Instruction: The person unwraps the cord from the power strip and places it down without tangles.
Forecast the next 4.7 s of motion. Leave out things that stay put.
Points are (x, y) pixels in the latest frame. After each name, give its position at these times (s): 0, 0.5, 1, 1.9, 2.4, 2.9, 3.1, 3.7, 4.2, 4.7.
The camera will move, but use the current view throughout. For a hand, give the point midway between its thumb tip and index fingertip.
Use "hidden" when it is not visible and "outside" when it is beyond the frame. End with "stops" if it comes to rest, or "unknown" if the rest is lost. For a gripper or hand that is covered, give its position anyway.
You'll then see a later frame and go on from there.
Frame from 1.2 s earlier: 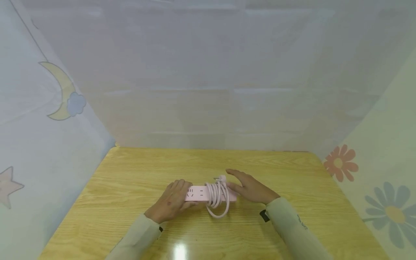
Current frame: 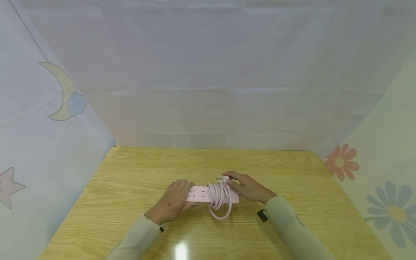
pink power strip with cord: (213, 194) (213, 195) (213, 195) (208, 192) (206, 187) (205, 183) stops
left hand: (200, 197) (200, 198) (201, 198) (196, 196) (194, 192) (193, 188) stops
right hand: (228, 180) (229, 181) (230, 180) (238, 176) (245, 179) (246, 188) (244, 191) (239, 198) (235, 202) (234, 205)

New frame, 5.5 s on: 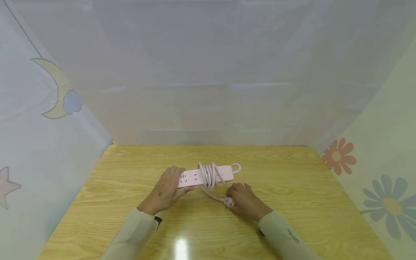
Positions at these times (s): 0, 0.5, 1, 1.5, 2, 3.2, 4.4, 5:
right hand: (232, 205) (231, 204) (240, 191) (246, 182) (243, 177) (229, 176) (226, 187) (226, 188)

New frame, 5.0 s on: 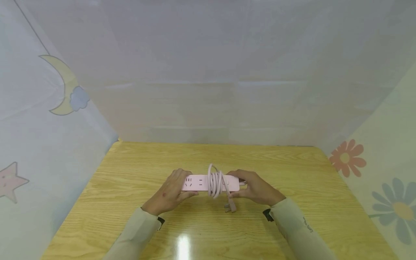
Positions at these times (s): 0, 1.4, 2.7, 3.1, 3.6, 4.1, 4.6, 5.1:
left hand: (199, 186) (207, 173) (219, 171) (215, 171) (209, 170) (203, 173) (201, 175) (199, 176)
right hand: (231, 188) (233, 190) (236, 191) (236, 191) (237, 191) stops

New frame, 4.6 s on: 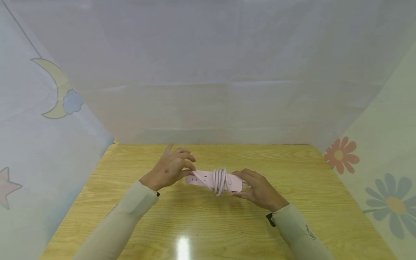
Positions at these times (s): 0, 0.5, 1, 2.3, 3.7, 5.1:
left hand: (198, 175) (196, 176) (193, 178) (192, 185) (189, 191) (186, 185)

